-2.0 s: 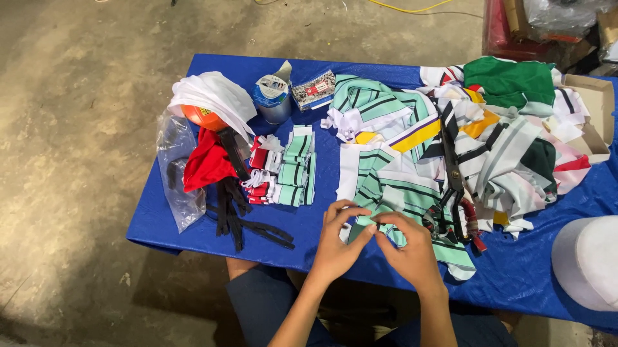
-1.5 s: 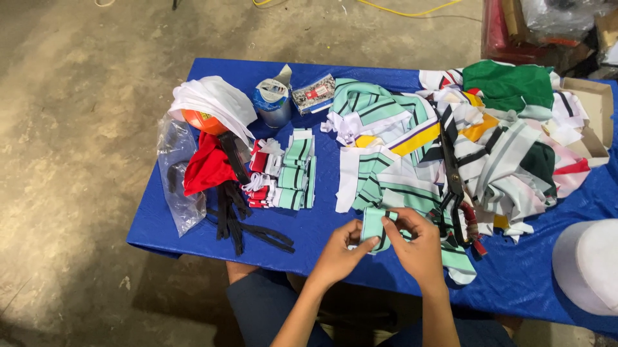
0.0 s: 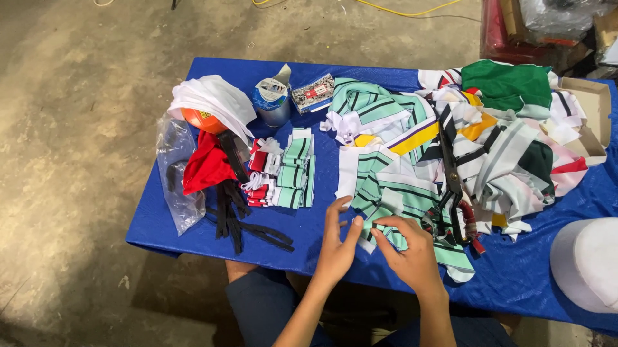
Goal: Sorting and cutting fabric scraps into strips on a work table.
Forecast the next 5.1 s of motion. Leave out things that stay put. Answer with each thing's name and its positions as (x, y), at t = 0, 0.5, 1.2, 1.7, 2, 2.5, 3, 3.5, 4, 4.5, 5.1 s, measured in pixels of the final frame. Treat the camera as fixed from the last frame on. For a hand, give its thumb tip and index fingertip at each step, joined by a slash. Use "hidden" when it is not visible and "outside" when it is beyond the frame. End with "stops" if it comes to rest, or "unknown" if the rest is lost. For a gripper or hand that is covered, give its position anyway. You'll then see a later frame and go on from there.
mint striped fabric strip: (370, 227) (370, 229) (373, 231) (376, 228) (363, 214) (331, 214) (351, 222) (365, 216) (368, 215) (371, 224) (376, 229)
left hand: (358, 219)/(353, 198) (369, 223)/(363, 238) (375, 230)/(379, 235) (377, 232)/(378, 238) (361, 226)/(362, 217) (335, 199)/(347, 216) (352, 209)/(356, 211) (355, 209)/(361, 199) (358, 209)/(366, 207) (368, 230)/(368, 224) (374, 230)/(377, 229)
right hand: (374, 233)/(375, 224) (380, 224)/(381, 223) (384, 217)/(390, 219) (387, 216)/(391, 214) (384, 213)/(385, 209) (408, 204)/(399, 200) (364, 226)/(371, 214) (370, 214)/(369, 217) (371, 222)/(373, 202) (382, 212)/(381, 223) (384, 229)/(383, 230)

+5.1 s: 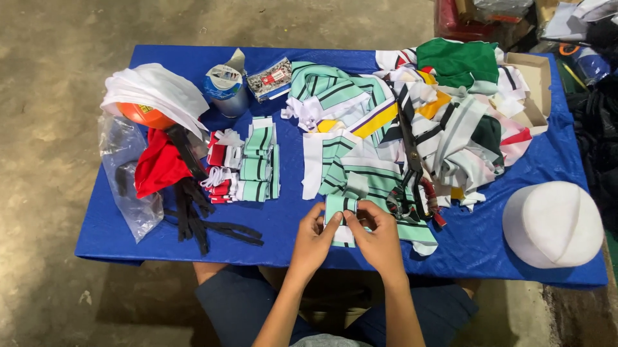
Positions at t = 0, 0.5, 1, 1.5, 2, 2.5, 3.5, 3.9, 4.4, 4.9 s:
mint striped fabric strip: (340, 214) (341, 212) (336, 216) (333, 227) (339, 225) (335, 217) (314, 206) (298, 180) (261, 148) (273, 133)
left hand: (338, 215)/(341, 213) (338, 209)/(343, 217) (332, 212)/(340, 219) (329, 220)/(337, 210) (320, 205)/(343, 205) (331, 210)/(329, 196) (310, 210)/(309, 197) (265, 203)/(271, 193) (246, 174)/(249, 159) (242, 180)/(247, 164)
right hand: (348, 213)/(348, 213) (347, 212)/(345, 212) (341, 212)/(337, 210) (348, 223)/(337, 216) (358, 222)/(342, 217) (348, 213)/(340, 205) (319, 208)/(316, 200) (307, 180)/(307, 177) (270, 146)/(273, 144) (281, 129)/(284, 128)

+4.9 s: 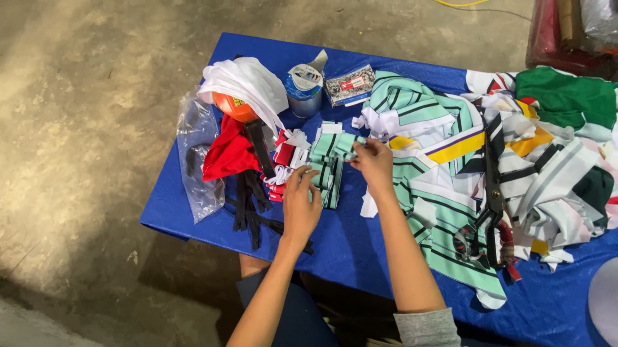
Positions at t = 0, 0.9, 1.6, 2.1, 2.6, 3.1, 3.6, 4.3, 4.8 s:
mint striped fabric strip: (348, 146) (357, 158) (354, 148) (325, 152) (322, 154) (327, 152) (341, 158) stops
left hand: (310, 189)/(318, 173) (325, 131)/(327, 131) (321, 174)/(324, 160) (321, 182)/(322, 168) (323, 187)/(322, 175) (329, 171)/(325, 152) (339, 195)/(336, 135) (431, 216)/(455, 142) (348, 185)/(340, 172)
right hand: (355, 143)/(357, 141) (363, 157)/(363, 154) (359, 147)/(360, 147) (331, 150)/(335, 148) (326, 152)/(331, 141) (327, 152)/(327, 141) outside outside (414, 183)/(404, 186)

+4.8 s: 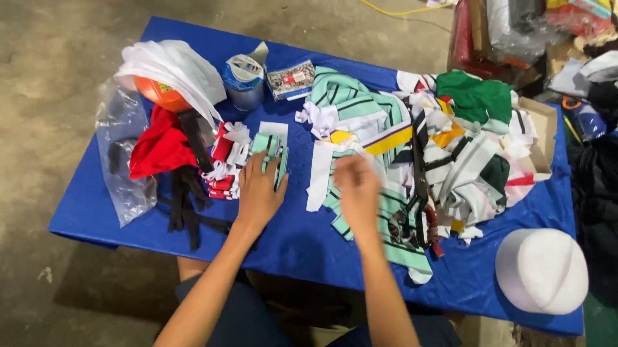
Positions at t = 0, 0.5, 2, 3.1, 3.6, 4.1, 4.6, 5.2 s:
mint striped fabric strip: (266, 146) hidden (270, 146) (271, 149) (278, 152) (272, 152) stops
left hand: (287, 173)/(279, 161) (269, 159)/(274, 144) (267, 147)/(272, 133) (266, 158)/(271, 135) (268, 159)/(278, 135) (264, 158)/(272, 143) (266, 144)/(271, 136) (267, 147)/(273, 138)
right hand: (347, 168)/(339, 172) (307, 194)/(308, 197) (277, 160)/(278, 152) (276, 162)/(278, 157) stops

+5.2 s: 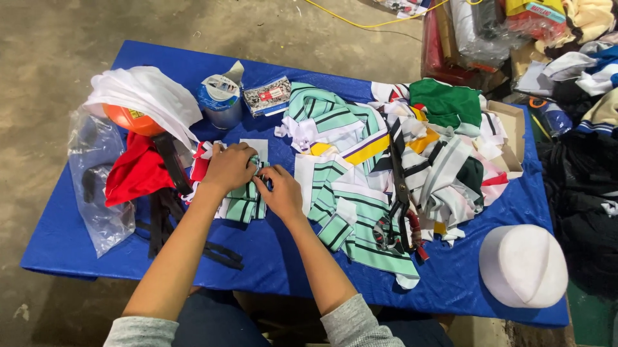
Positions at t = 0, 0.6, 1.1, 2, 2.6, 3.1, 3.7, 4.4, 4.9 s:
mint striped fabric strip: (334, 231) (334, 231) (334, 231) (338, 246) (337, 247) (332, 241) (330, 242) (288, 221) (247, 186)
small white fabric scrap: (346, 210) (346, 210) (346, 210) (342, 228) (339, 242) (331, 241) (321, 247) hidden hidden
left hand: (249, 163)/(255, 154) (250, 162)/(253, 151) (323, 232)/(327, 222) (340, 256)/(338, 239) (333, 251)/(331, 223) (328, 247)/(332, 236) (325, 246)/(327, 238) (275, 222)/(285, 221) (236, 215)/(237, 189)
right hand: (255, 178)/(260, 176) (256, 178)/(256, 176) (348, 211)/(351, 197) (343, 232)/(350, 218) (339, 243)/(336, 236) (340, 236)/(347, 228) (335, 245)/(331, 236) (287, 222)/(290, 218) (243, 185)/(256, 176)

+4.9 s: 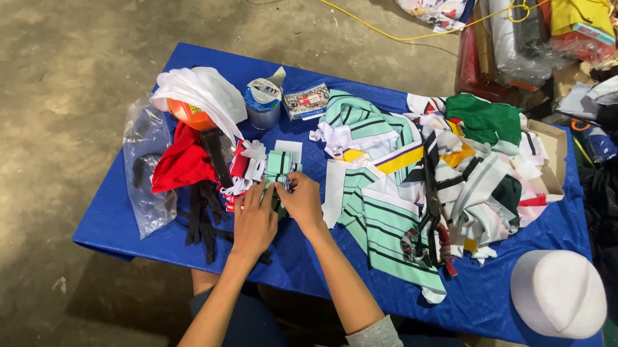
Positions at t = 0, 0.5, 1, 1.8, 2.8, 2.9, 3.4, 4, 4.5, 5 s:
large mint striped fabric piece with white edges: (386, 220) (386, 220) (386, 220) (392, 229) (360, 231) (357, 232) (371, 274) (353, 282) (377, 188) (372, 179)
left hand: (269, 211)/(272, 186) (268, 213)/(272, 185) (273, 214)/(274, 184) (380, 254)/(384, 235) (337, 202)/(336, 199) (336, 200)/(335, 198) (346, 253)/(355, 249) (314, 303)/(301, 299) (371, 135)/(368, 95) (358, 249)/(345, 220)
right hand: (278, 183)/(290, 176) (280, 189)/(282, 182) (281, 198)/(285, 187) (410, 257)/(419, 246) (377, 231)/(382, 219) (374, 243)/(374, 237) (363, 274)/(375, 232) (367, 275)/(364, 282) (421, 131)/(457, 115) (373, 257)/(385, 239)

